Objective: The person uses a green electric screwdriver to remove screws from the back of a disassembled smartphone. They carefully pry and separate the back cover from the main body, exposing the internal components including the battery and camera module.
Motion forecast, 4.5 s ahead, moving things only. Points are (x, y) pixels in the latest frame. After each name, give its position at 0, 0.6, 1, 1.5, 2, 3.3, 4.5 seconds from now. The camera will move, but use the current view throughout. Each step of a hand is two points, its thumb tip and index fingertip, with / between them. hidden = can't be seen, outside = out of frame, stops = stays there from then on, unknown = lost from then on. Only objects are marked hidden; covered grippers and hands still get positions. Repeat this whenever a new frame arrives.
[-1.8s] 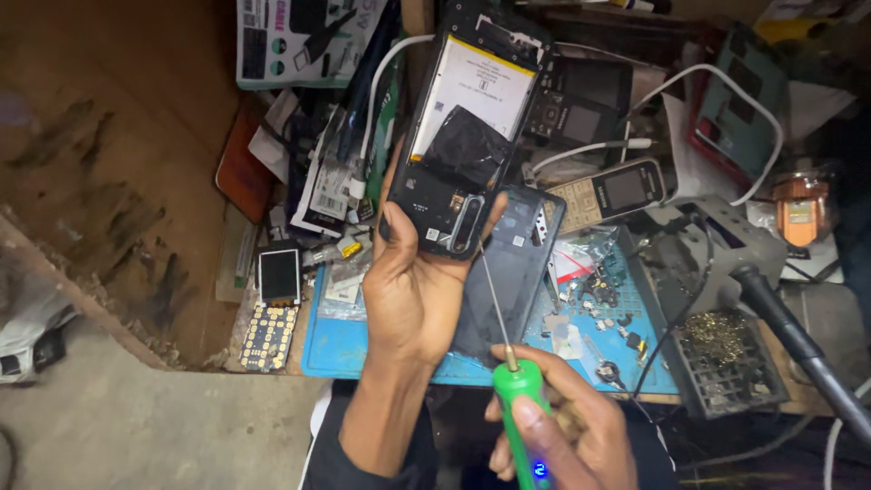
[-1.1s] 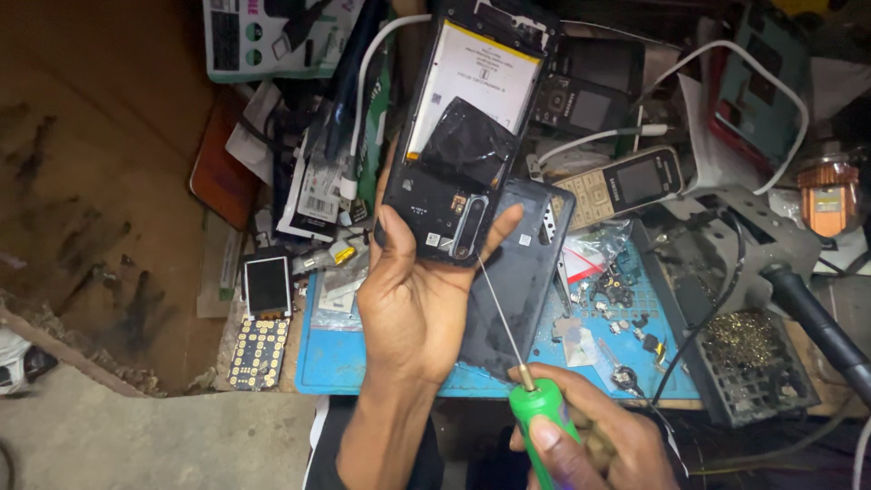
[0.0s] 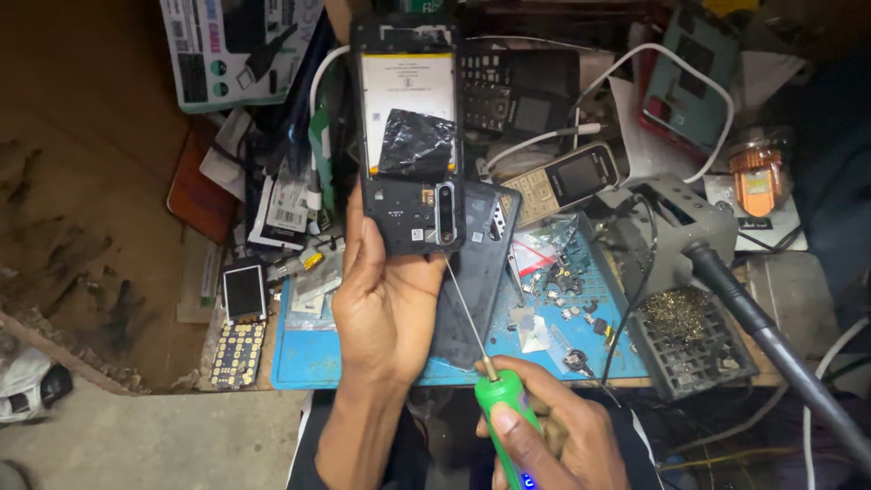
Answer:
green electric screwdriver: (506, 411) (503, 408) (505, 407) (497, 409) (497, 410) (499, 409) (476, 411)
right hand: (509, 422)/(492, 370) (498, 409)/(487, 365) (498, 404)/(486, 364) (491, 408)/(478, 365) (489, 407)/(478, 364) (495, 412)/(484, 370) (476, 420)/(464, 368)

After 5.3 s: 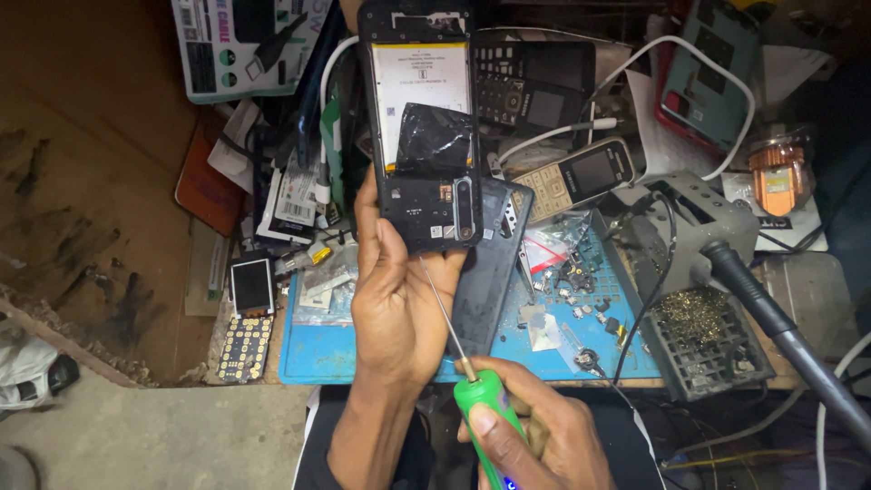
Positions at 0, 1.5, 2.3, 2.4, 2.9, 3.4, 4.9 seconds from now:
black smartphone with exposed battery: (422, 124) (405, 125) (410, 124) (412, 126) (422, 128) (489, 157) (605, 302)
green electric screwdriver: (485, 410) (518, 407) (523, 406) (520, 406) (523, 405) (518, 406) (636, 419)
left hand: (375, 217)/(386, 155) (366, 219)/(371, 161) (363, 216)/(380, 160) (367, 218)/(380, 162) (371, 217)/(389, 159) (436, 225)/(466, 221) (513, 317)/(494, 353)
right hand: (482, 417)/(466, 362) (516, 408)/(506, 365) (522, 409)/(510, 365) (521, 412)/(509, 365) (523, 410)/(511, 365) (513, 422)/(509, 360) (673, 459)/(641, 328)

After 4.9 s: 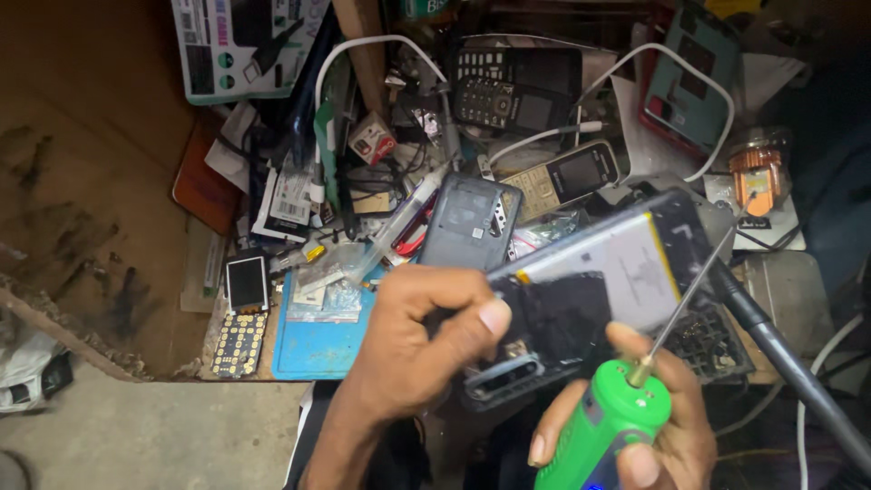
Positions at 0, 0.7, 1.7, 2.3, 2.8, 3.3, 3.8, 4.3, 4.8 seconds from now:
black smartphone with exposed battery: (585, 299) (578, 317) (461, 209) (420, 201) (395, 184) stops
green electric screwdriver: (616, 414) (606, 409) (538, 407) (512, 412) (509, 416) stops
left hand: (496, 313)/(479, 349) (448, 241)/(363, 153) (425, 230)/(421, 171) (416, 238)/(366, 176) (382, 225)/(337, 167) stops
right hand: (650, 450)/(623, 325) (615, 429)/(609, 325) (546, 414)/(521, 353) (519, 425)/(488, 367) (511, 424)/(494, 379) (507, 433)/(494, 386) stops

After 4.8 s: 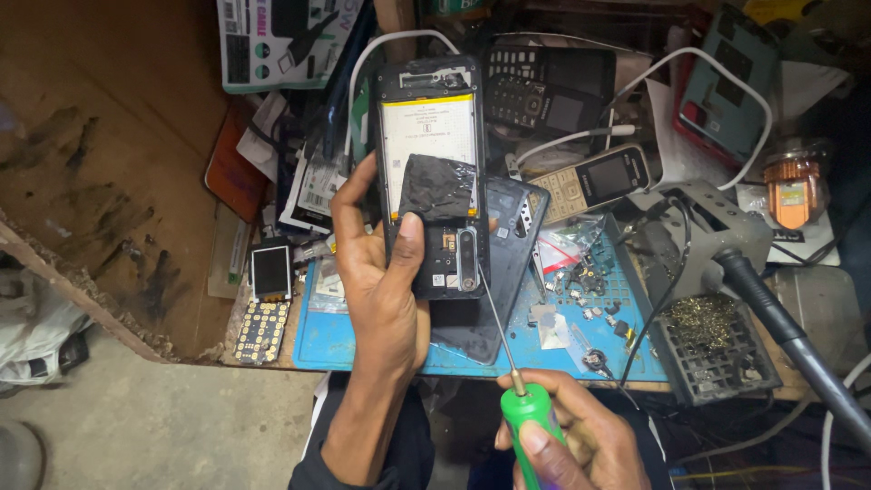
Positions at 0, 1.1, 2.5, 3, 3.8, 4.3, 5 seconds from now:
black smartphone with exposed battery: (430, 177) (429, 174) (426, 175) (427, 173) (429, 176) (430, 175) (557, 297)
green electric screwdriver: (528, 421) (531, 419) (541, 439) (540, 442) (544, 443) (543, 442) (625, 430)
left hand: (415, 217)/(377, 160) (413, 215)/(374, 157) (407, 215)/(371, 158) (411, 214)/(372, 158) (414, 220)/(374, 162) (416, 218)/(376, 160) (513, 302)/(543, 234)
right hand: (526, 431)/(513, 384) (528, 430)/(518, 381) (528, 451)/(531, 404) (535, 457)/(528, 408) (537, 458)/(531, 408) (538, 455)/(531, 407) (644, 448)/(638, 374)

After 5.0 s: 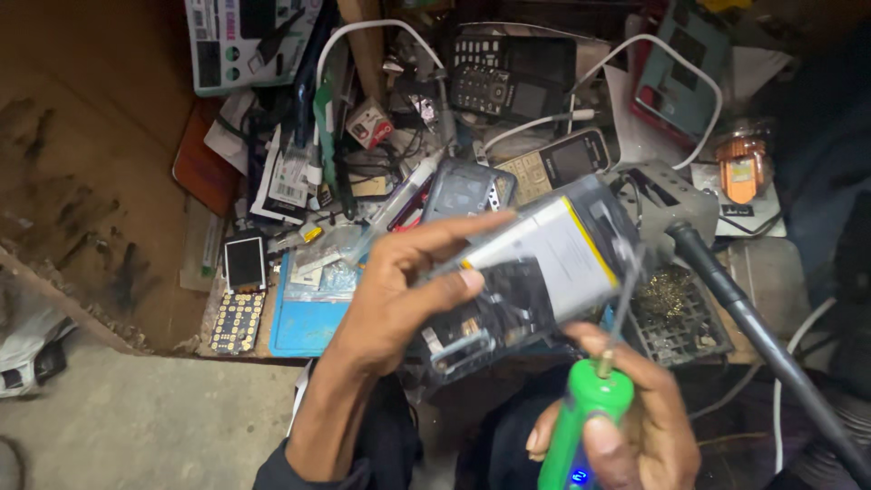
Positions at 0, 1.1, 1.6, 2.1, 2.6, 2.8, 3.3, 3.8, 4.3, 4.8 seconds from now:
black smartphone with exposed battery: (520, 279) (422, 228) (427, 230) stops
green electric screwdriver: (591, 406) (512, 431) (517, 424) (514, 425) (504, 430) (505, 430) (504, 429) (507, 430) (542, 415) (549, 412)
left hand: (478, 285)/(506, 221) (354, 234)/(355, 185) (361, 233)/(365, 186) (361, 236)/(366, 190) (354, 237)/(364, 192) stops
right hand: (607, 420)/(603, 353) (504, 444)/(496, 388) (511, 434)/(497, 372) (508, 435)/(494, 374) (501, 439)/(489, 383) (504, 439)/(492, 384) (500, 439)/(491, 384) (504, 437)/(495, 382) (545, 413)/(526, 363) (554, 411)/(534, 361)

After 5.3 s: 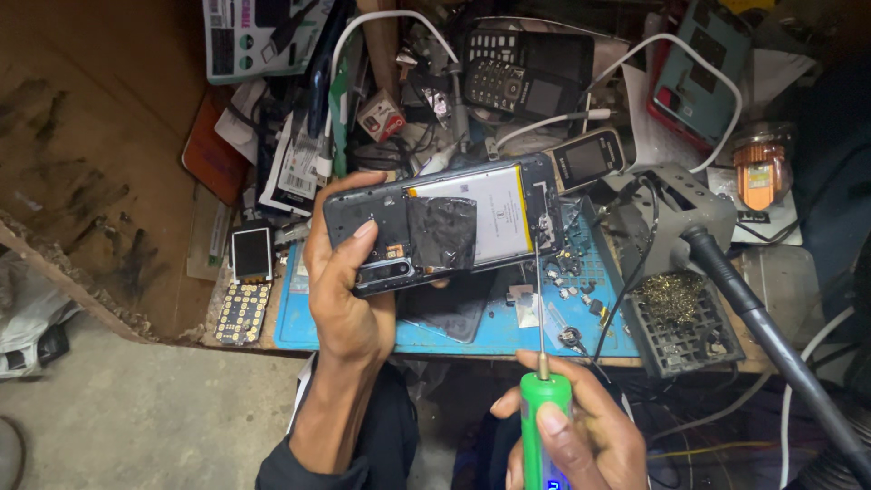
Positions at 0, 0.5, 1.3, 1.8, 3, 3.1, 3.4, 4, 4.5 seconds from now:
black smartphone with exposed battery: (442, 225) (444, 226) (450, 229) (452, 228) (467, 242) stops
left hand: (367, 230)/(376, 177) (368, 228)/(377, 177) (373, 231)/(385, 181) (373, 228)/(387, 181) (380, 235)/(401, 188) stops
right hand: (550, 413)/(532, 359) (556, 411)/(535, 359) (555, 406)/(533, 355) (558, 404)/(537, 351) (561, 402)/(544, 344) (562, 401)/(542, 344) (560, 401)/(542, 339) (557, 402)/(543, 340) (576, 403)/(537, 340)

